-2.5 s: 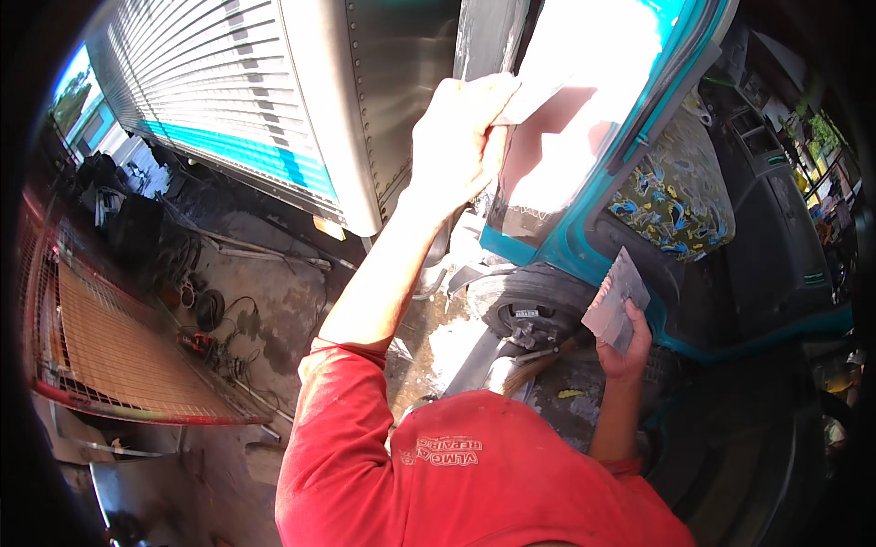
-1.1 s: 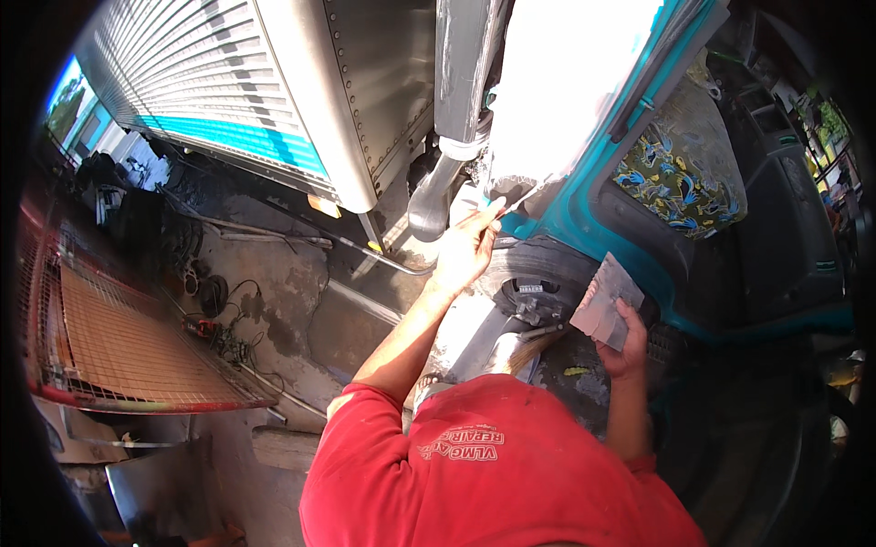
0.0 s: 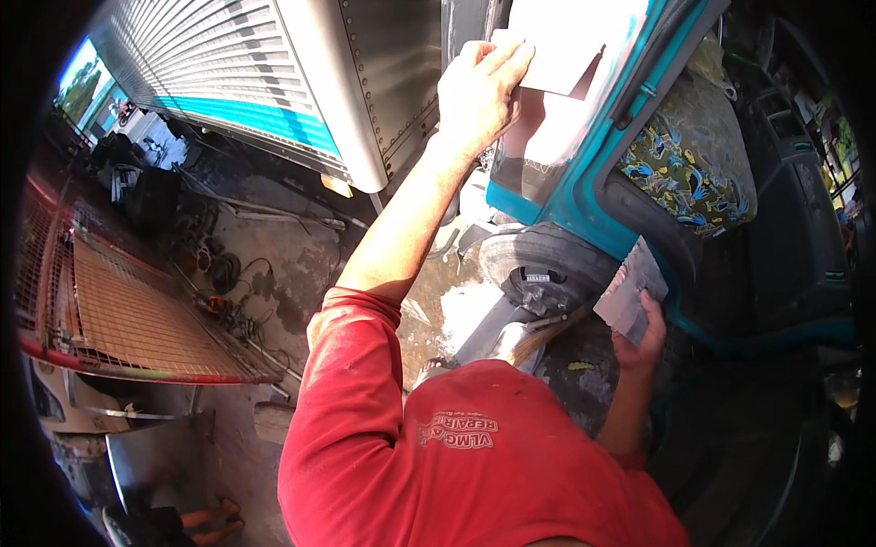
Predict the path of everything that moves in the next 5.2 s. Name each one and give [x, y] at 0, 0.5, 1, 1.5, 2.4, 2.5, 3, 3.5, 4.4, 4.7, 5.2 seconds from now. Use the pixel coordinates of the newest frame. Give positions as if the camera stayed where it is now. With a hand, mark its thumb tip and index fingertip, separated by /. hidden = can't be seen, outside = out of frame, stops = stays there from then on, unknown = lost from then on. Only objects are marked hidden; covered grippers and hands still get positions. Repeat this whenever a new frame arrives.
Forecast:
metal putty spreader: [554, 63] [526, 196] [533, 235] outside [524, 141] [521, 153] [534, 273] [561, 1] [526, 190] [537, 275] outside
metal putty spreader: [631, 290] [623, 292] [638, 256] [619, 285] [623, 310] [622, 310] [583, 274] [612, 277] [607, 289] [602, 268] [606, 273]
left hand: [509, 83]/[533, 49] [502, 209]/[510, 187] [485, 239]/[511, 219] outside [487, 156]/[503, 126] [486, 169]/[499, 141] [508, 273]/[525, 247] [510, 27]/outside [505, 205]/[511, 182] [508, 278]/[532, 255] outside
right hand: [646, 296]/[637, 277] [638, 293]/[625, 277] [650, 266]/[639, 234] [635, 294]/[628, 270] [638, 314]/[628, 295] [637, 313]/[627, 294] [596, 282]/[584, 266] [629, 284]/[620, 259] [621, 289]/[608, 273] [615, 272]/[603, 251] [623, 279]/[613, 259]

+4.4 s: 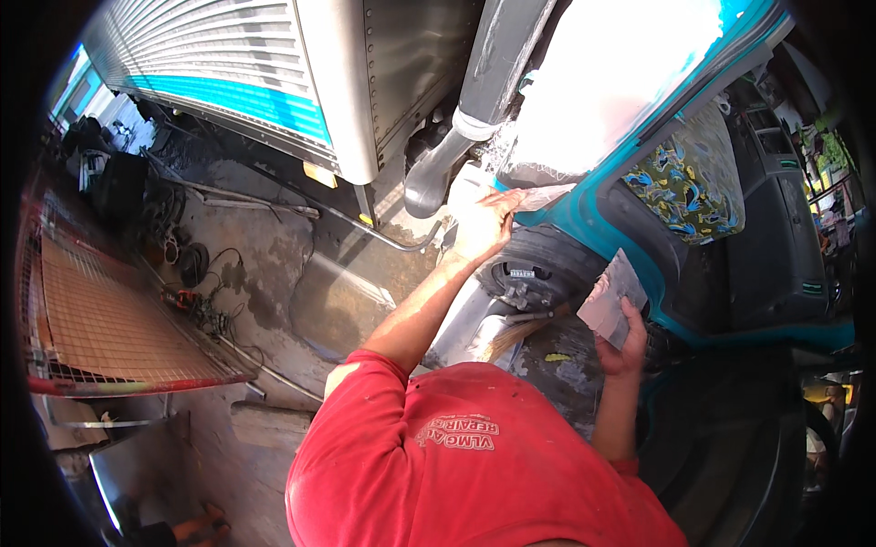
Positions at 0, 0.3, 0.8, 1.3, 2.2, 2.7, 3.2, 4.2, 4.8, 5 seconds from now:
metal putty spreader: [541, 197] [554, 286] [675, 19] [542, 206] [557, 167] [565, 143] [514, 153] [553, 170] [526, 130] outside
metal putty spreader: [613, 298] [612, 280] [615, 284] [609, 291] [641, 298] [636, 302] [611, 295] [623, 311] [623, 276] [601, 283]
left hand: [517, 210]/[526, 187] [523, 288]/[550, 266] [619, 2]/outside [520, 212]/[529, 188] outside [522, 142]/[541, 117] [495, 176]/[506, 149] [516, 184]/[536, 153] [508, 165]/[510, 145] [541, 17]/outside
right hand: [627, 299]/[613, 283] [624, 284]/[613, 263] [631, 291]/[622, 270] [624, 295]/[612, 278] [656, 308]/[648, 285] [652, 309]/[642, 289] [627, 298]/[616, 281] [636, 315]/[627, 301] [637, 285]/[624, 258] [617, 290]/[609, 265]

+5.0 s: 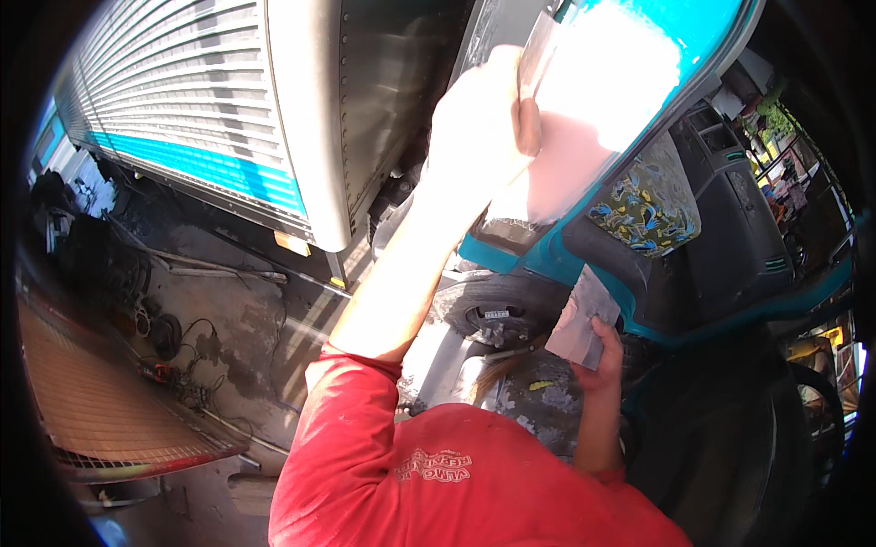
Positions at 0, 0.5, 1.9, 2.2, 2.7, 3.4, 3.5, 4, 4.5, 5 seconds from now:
metal putty spreader: [538, 55] [519, 96] [508, 213] [526, 179] [536, 165] [584, 62] [585, 38] [551, 321] [561, 141] [600, 100]
metal putty spreader: [583, 317] [589, 327] [622, 382] [621, 375] [622, 365] [625, 363] [624, 361] [607, 328] [606, 327] [607, 341]
left hand: [525, 96]/[514, 62] [523, 119]/[508, 109] [504, 233]/[496, 201] [523, 202]/[513, 165] [539, 179]/[528, 142] [580, 122]/[586, 92] [596, 94]/[600, 62] [541, 307]/[554, 295] [568, 151]/[560, 128] [638, 64]/[636, 34]
right hand: [598, 320]/[587, 300] [604, 328]/[592, 311] [634, 382]/[630, 367] [633, 375]/[629, 359] [634, 367]/[630, 350] [637, 367]/[634, 349] [636, 364]/[632, 347] [615, 334]/[606, 318] [619, 334]/[609, 318] [619, 348]/[611, 339]

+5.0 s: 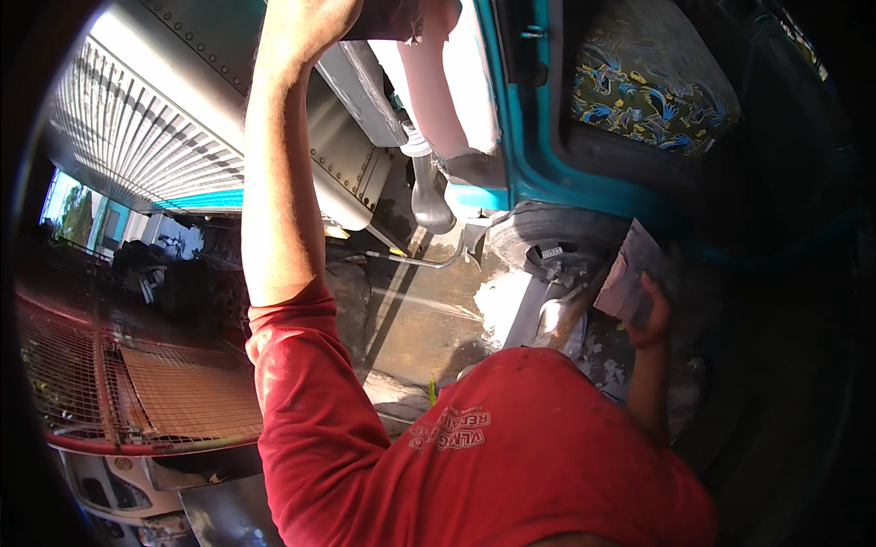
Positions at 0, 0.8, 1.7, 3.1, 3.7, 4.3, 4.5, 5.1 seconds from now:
metal putty spreader: [386, 19] [548, 304] [498, 338] [527, 475] [527, 457] hidden hidden hidden
metal putty spreader: [632, 271] [610, 261] [562, 288] outside outside [557, 466] [546, 416] [630, 457]
teal truck cab door: [780, 383] [780, 383] [780, 383] [780, 383] [782, 451] [739, 135] [696, 138] [718, 208]
left hand: outside [529, 306]/[537, 301] [463, 361]/[484, 357] [529, 457]/[529, 470] [523, 448]/[524, 458] [503, 405]/[514, 410] [498, 371]/[500, 379] [523, 383]/[530, 390]
right hand: [648, 279]/[637, 268] [626, 257]/[610, 245] [584, 279]/[574, 271] outside outside [577, 479]/[582, 442] [571, 430]/[569, 393] [632, 469]/[633, 448]

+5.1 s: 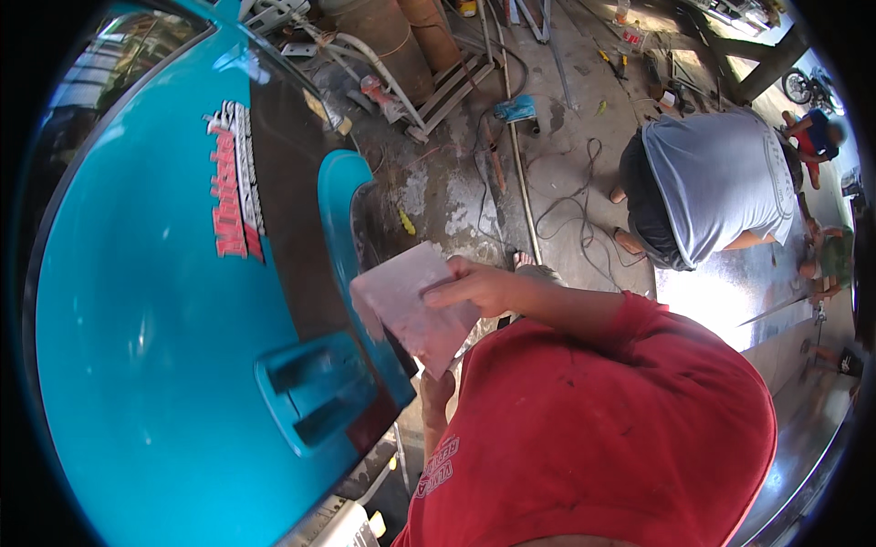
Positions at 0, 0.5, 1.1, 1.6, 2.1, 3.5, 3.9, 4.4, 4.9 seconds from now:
metal putty spreader: hidden [436, 229] [486, 41] outside outside outside outside outside outside
metal putty spreader: [415, 304] [605, 37] outside outside outside outside outside outside outside
teal truck cab door: [192, 301] outside stops
left hand: [442, 367]/[449, 357] [421, 241]/[429, 229] [473, 48]/[484, 40] outside outside outside outside outside outside
right hand: [426, 296]/[409, 299] [615, 35]/[607, 37] outside outside outside outside outside outside outside

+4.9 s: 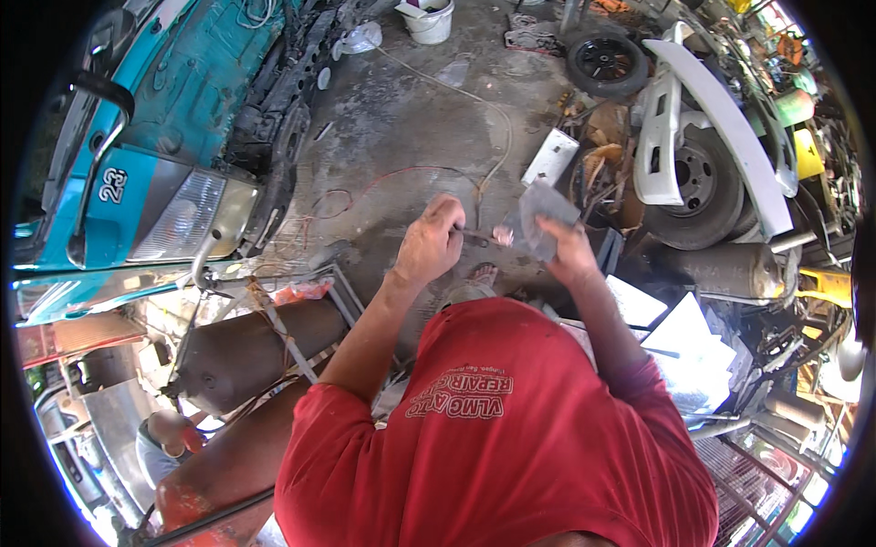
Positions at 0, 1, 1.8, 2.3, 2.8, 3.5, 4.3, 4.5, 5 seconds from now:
metal putty spreader: [485, 237] outside outside outside outside hidden hidden hidden hidden
metal putty spreader: [543, 219] outside outside outside outside outside outside outside outside
left hand: [453, 231]/[456, 225] outside outside outside outside outside outside outside outside
right hand: [541, 222]/[534, 205] outside outside outside outside outside outside outside outside

